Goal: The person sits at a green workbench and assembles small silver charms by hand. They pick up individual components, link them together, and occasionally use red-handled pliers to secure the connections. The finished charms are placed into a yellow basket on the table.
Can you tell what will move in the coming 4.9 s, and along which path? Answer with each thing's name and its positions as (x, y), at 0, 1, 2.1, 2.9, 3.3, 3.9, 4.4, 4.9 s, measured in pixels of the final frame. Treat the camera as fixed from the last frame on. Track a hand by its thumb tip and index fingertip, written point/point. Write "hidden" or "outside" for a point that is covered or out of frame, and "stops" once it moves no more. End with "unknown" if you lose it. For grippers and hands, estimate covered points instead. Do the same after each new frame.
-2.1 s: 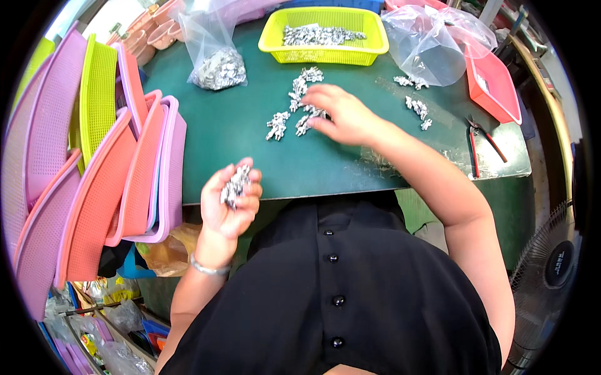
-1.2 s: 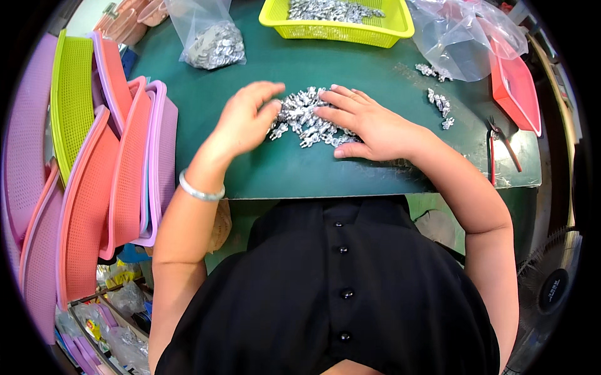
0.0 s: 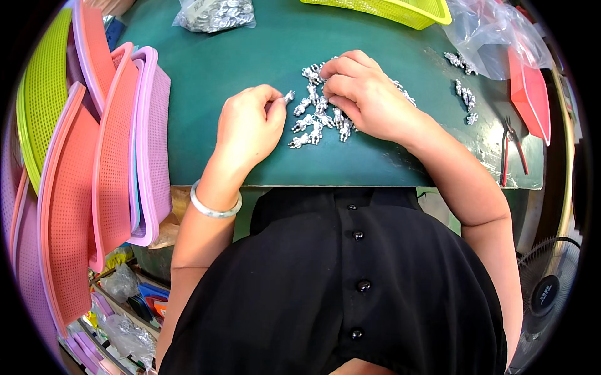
left hand: (280, 101)/(277, 101) (267, 131)/(265, 124) (266, 130)/(269, 119) (281, 141)/(279, 129) (278, 146)/(279, 133) (286, 161)/(286, 149) (288, 163)/(287, 142) (289, 148)/(290, 125)
right hand: (331, 100)/(327, 94) (306, 107)/(300, 99) (442, 65)/(439, 55) (315, 129)/(315, 124) (314, 137)/(310, 127) (314, 142)/(307, 135) (338, 142)/(333, 132) (329, 149)/(329, 134)

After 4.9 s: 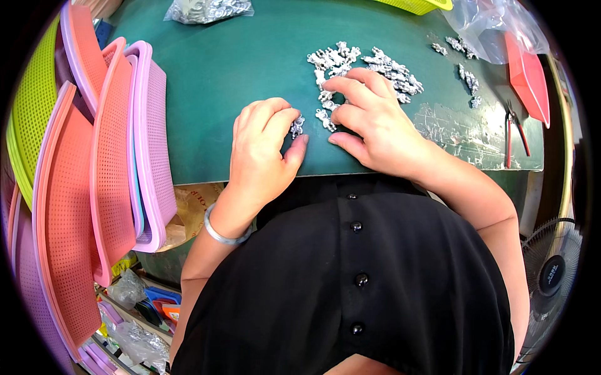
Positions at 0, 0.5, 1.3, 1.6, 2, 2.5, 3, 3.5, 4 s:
small bunch of silver charms: (297, 126) (295, 122) (314, 132) (304, 126) (298, 130) (295, 134) (299, 131) (293, 132) (303, 100)
left hand: (296, 138)/(297, 114) (307, 139)/(305, 116) (317, 145)/(322, 121) (306, 144)/(316, 130) (302, 147)/(311, 134) (299, 140)/(294, 117) (306, 137)/(299, 114) (302, 133)/(300, 114) (319, 107)/(319, 84)
right hand: (338, 137)/(338, 122) (347, 119)/(342, 104) (353, 106)/(343, 94) (348, 106)/(340, 95) (336, 102)/(331, 94) (350, 131)/(346, 118) (504, 131)/(518, 120) (506, 130)/(515, 119) (506, 127)/(511, 98)

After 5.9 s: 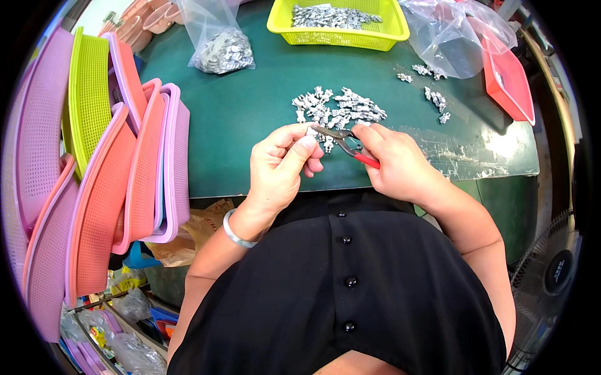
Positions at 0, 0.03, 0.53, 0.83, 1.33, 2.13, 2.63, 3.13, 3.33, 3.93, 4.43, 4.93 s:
red-handled pliers: (350, 144) (350, 145) (351, 147) (357, 136) (351, 141) (349, 148) (487, 129) (485, 137) stops
small bunch of silver charms: (309, 135) (309, 135) (310, 137) (308, 132) (308, 132) (308, 141) (274, 154) (276, 146) stops
left hand: (309, 137)/(316, 125) (309, 138)/(316, 126) (309, 140)/(318, 127) (307, 134)/(314, 120) (307, 135)/(313, 120) (303, 142)/(312, 130) (258, 149)/(258, 136) (290, 157)/(290, 138) (294, 153)/(295, 131) (325, 138)/(318, 129) (304, 134)/(307, 129) (271, 146)/(274, 132)
right hand: (369, 163)/(354, 132) (369, 164)/(354, 133) (364, 166)/(346, 152) (360, 158)/(347, 137) (360, 157)/(347, 136) (358, 168)/(346, 145) (476, 136)/(492, 121) (433, 122)/(437, 102) (363, 150)/(357, 133) (346, 163)/(335, 154) (351, 153)/(341, 143) (342, 166)/(333, 151)

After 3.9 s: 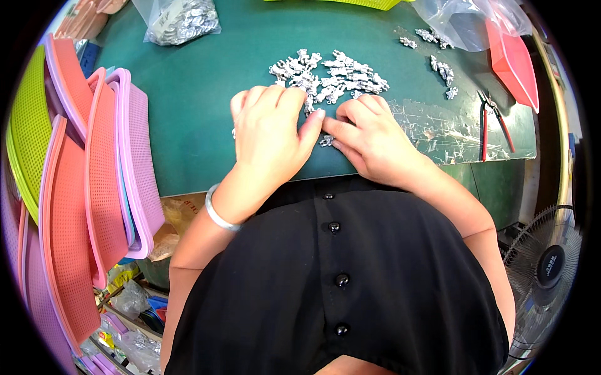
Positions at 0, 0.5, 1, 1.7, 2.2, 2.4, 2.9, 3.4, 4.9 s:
left hand: (313, 113)/(304, 103) (286, 108)/(289, 102) (246, 126)/(248, 109) (272, 121)/(273, 103) (277, 100)/(263, 99) (269, 102)/(262, 97) (250, 110)/(255, 92) (274, 140)/(255, 98) (293, 103)/(304, 96)
right hand: (339, 142)/(325, 131) (346, 130)/(333, 119) (334, 145)/(323, 128) (316, 95)/(316, 76) (315, 97)/(312, 85) (334, 108)/(326, 100) (352, 127)/(345, 114) (334, 148)/(316, 131) (332, 135)/(332, 127)

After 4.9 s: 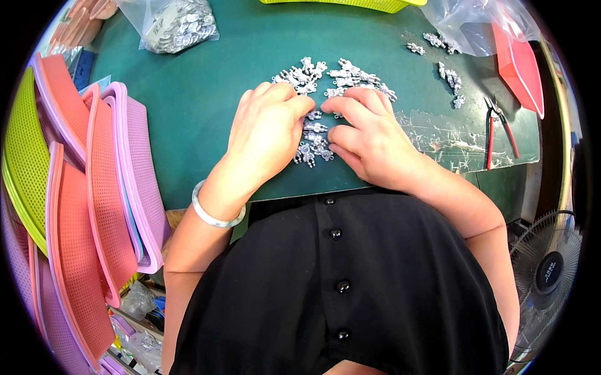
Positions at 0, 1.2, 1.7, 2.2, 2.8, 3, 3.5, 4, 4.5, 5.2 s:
small bunch of silver charms: (310, 143) (310, 143) (310, 143) (289, 142) (266, 142) (256, 146) (255, 185) (243, 183) (230, 180) hidden
left hand: (298, 113)/(308, 106) (302, 136)/(309, 122) (314, 150)/(321, 128) (279, 166)/(261, 120) (197, 188)/(229, 190) (249, 199)/(270, 199) (254, 171)/(269, 157) (282, 215)/(278, 193) (210, 162)/(230, 159) outside
right hand: (338, 147)/(338, 139) (355, 148)/(349, 138) (357, 159)/(338, 147) (346, 157)/(328, 144) (293, 180)/(265, 137) (273, 185)/(243, 148) (269, 205)/(252, 196) (269, 248)/(262, 240) (295, 183)/(283, 174) (338, 123)/(333, 76)

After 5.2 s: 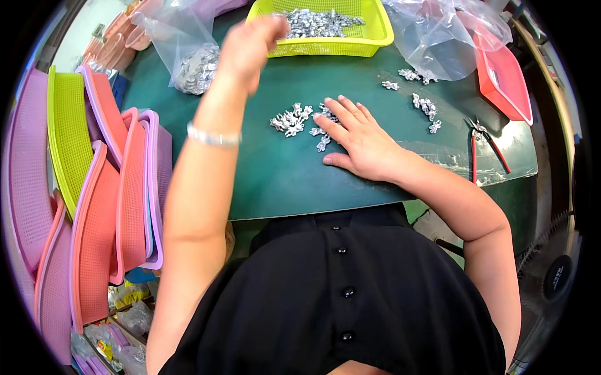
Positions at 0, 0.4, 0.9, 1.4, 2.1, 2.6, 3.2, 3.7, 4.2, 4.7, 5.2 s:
pile of silver charms: (313, 123) (301, 139) (279, 149) (279, 154) stops
left hand: (275, 18)/(285, 24) (280, 159)/(292, 139) (263, 172)/(256, 148) (270, 168)/(262, 145) (271, 176)/(273, 147) (264, 177)/(266, 152) (271, 176)/(263, 154) (281, 166)/(279, 150) (272, 168)/(272, 156) (261, 157)/(266, 144) (271, 178)/(275, 161)
right hand: (325, 159)/(318, 118) (330, 162)/(309, 146) (317, 161)/(295, 142) (299, 159)/(288, 141) (303, 168)/(299, 155) (302, 154)/(293, 150) (292, 160)/(291, 151) (306, 148)/(293, 138) (295, 149)/(290, 137) (301, 154)/(288, 146) (307, 174)/(291, 163)

